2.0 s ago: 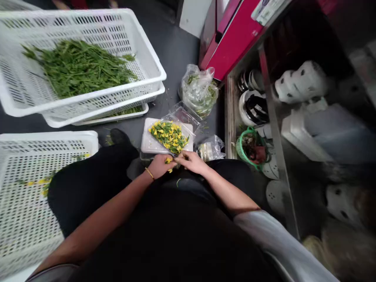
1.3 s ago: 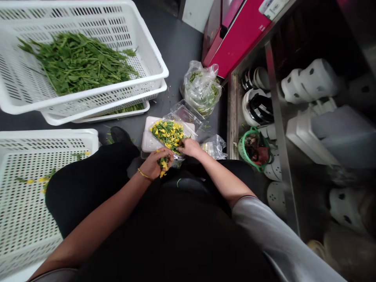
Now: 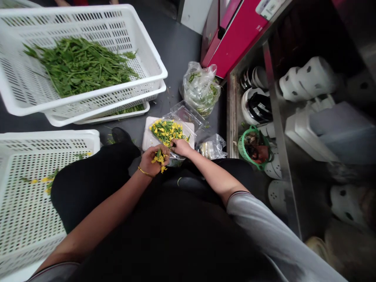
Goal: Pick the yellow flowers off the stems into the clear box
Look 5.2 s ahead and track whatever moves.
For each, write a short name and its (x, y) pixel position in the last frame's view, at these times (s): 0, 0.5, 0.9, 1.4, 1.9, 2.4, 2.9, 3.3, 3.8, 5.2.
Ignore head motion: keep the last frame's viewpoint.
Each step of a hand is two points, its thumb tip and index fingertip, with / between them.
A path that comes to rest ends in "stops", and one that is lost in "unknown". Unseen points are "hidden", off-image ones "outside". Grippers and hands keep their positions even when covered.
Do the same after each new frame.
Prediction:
bunch of yellow flowers with green stems: (160, 159) (163, 160) (163, 164) (159, 159) (166, 163) (166, 170) (162, 161) (164, 163) (165, 160) (156, 145)
left hand: (162, 148)/(165, 153) (168, 149)/(173, 150) (173, 154)/(169, 155) (165, 148)/(164, 150) (175, 154)/(174, 152) (177, 164)/(181, 159) (173, 150)/(170, 152) (174, 152)/(171, 151) (173, 147)/(168, 151) (159, 138)/(160, 139)
right hand: (172, 148)/(171, 147) (179, 150)/(181, 151) (176, 157)/(178, 157) (176, 149)/(173, 146) (179, 165)/(175, 162) (182, 161)/(184, 162) (183, 145)/(183, 145) (176, 158)/(176, 159) (171, 151)/(173, 152) unknown

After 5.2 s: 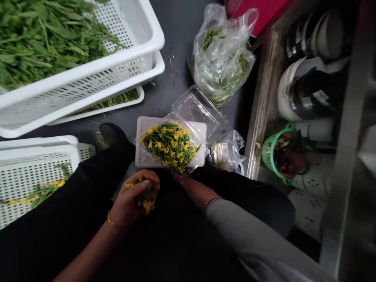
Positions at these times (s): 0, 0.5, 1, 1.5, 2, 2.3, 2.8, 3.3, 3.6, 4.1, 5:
bunch of yellow flowers with green stems: (145, 197) (147, 187) (153, 214) (138, 225) (156, 195) (161, 200) (162, 215) (163, 218) (161, 211) (162, 204) (168, 213)
left hand: (150, 181)/(153, 180) (150, 176)/(153, 175) (171, 207)/(169, 205) (137, 236)/(139, 234) (169, 191)/(167, 180) (177, 199)/(173, 189) (178, 216)/(173, 216) (172, 221)/(173, 215) (176, 207)/(173, 203) (175, 198)/(174, 191) (180, 212)/(179, 209)

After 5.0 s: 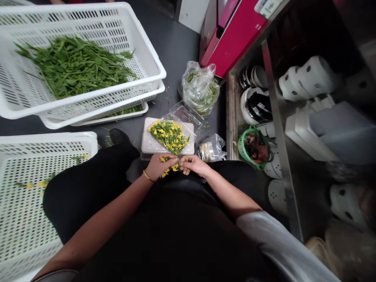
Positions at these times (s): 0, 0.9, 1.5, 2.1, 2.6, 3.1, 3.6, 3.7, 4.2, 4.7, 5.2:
bunch of yellow flowers with green stems: (169, 167) (167, 167) (165, 163) (163, 160) (136, 165) (98, 173) (40, 184) stops
bunch of yellow flowers with green stems: hidden hidden hidden hidden hidden (180, 144) (176, 159) (175, 160) (163, 162) (158, 149) (157, 152)
left hand: (178, 161)/(177, 161) (176, 158)/(174, 157) (173, 153)/(171, 150) (172, 152)/(169, 149) unknown

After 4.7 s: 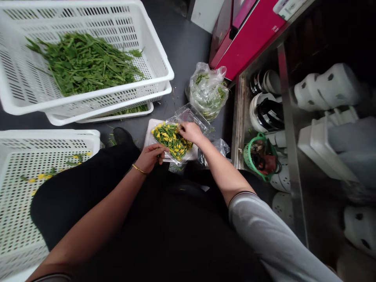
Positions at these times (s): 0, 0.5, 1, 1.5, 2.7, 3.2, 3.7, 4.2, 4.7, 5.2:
bunch of yellow flowers with green stems: (160, 156) (158, 158) (165, 155) (168, 163) (165, 166) (170, 163) (174, 176) (157, 160) (156, 162) (172, 171)
left hand: (167, 149)/(168, 151) (165, 149)/(167, 152) (173, 157)/(174, 152) (175, 156)/(175, 160) (169, 156)/(177, 157) (180, 163)/(176, 167) (180, 181)/(176, 184) (167, 150)/(166, 154) (167, 150)/(166, 153) (180, 170)/(175, 173)
right hand: (180, 130)/(179, 131) (177, 132)/(178, 132) (181, 152)/(185, 154) (178, 160)/(183, 164) (179, 135)/(183, 137) (177, 157)/(179, 158) (187, 178)/(184, 176) (174, 147)/(178, 150) (171, 143)/(176, 146) (175, 165)/(177, 164)

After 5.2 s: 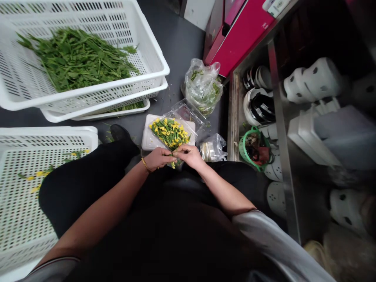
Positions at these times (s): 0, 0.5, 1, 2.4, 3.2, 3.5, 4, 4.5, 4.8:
bunch of yellow flowers with green stems: (170, 161) (173, 161) (175, 164) (170, 163) (163, 158) (165, 160) (161, 158) (167, 160) (167, 159)
left hand: (178, 159)/(173, 163) (179, 163)/(176, 167) (180, 165)/(175, 169) (178, 160)/(176, 160) (173, 150)/(172, 152) (177, 151)/(173, 152) (167, 154)/(174, 154) (178, 157)/(179, 156) (177, 150)/(177, 152)
right hand: (173, 154)/(175, 154) (180, 155)/(180, 156) (181, 160)/(181, 156) (176, 153)/(179, 156) (173, 140)/(174, 141) (182, 152)/(182, 154) (177, 155)/(179, 153) (181, 142)/(183, 144) (183, 147)/(185, 151)

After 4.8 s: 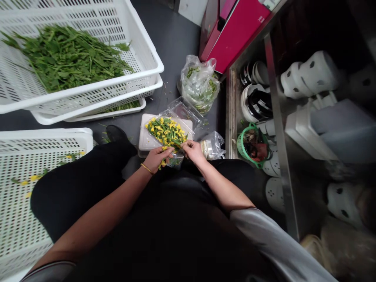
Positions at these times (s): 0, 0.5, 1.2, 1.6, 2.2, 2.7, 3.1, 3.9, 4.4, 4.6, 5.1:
bunch of yellow flowers with green stems: (164, 159) (172, 164) (143, 153) (163, 161) (154, 161) (160, 161) (160, 164) (152, 156) (160, 161) (161, 163) (163, 173)
left hand: (174, 150)/(174, 151) (180, 169)/(174, 173) (148, 145)/(157, 141) (173, 161)/(172, 159) (159, 153)/(165, 154) (173, 152)/(173, 151) (174, 153)/(171, 159) (159, 143)/(160, 148) (171, 148)/(171, 152) (173, 152)/(171, 155) (176, 164)/(172, 168)
right hand: (180, 146)/(183, 150) (177, 159)/(184, 163) (166, 152)/(165, 150) (172, 152)/(174, 153) (182, 154)/(181, 150) (174, 157)/(176, 157) (174, 163)/(175, 164) (175, 154)/(179, 158) (176, 147)/(176, 148) (175, 163)/(175, 160) (177, 155)/(178, 159)

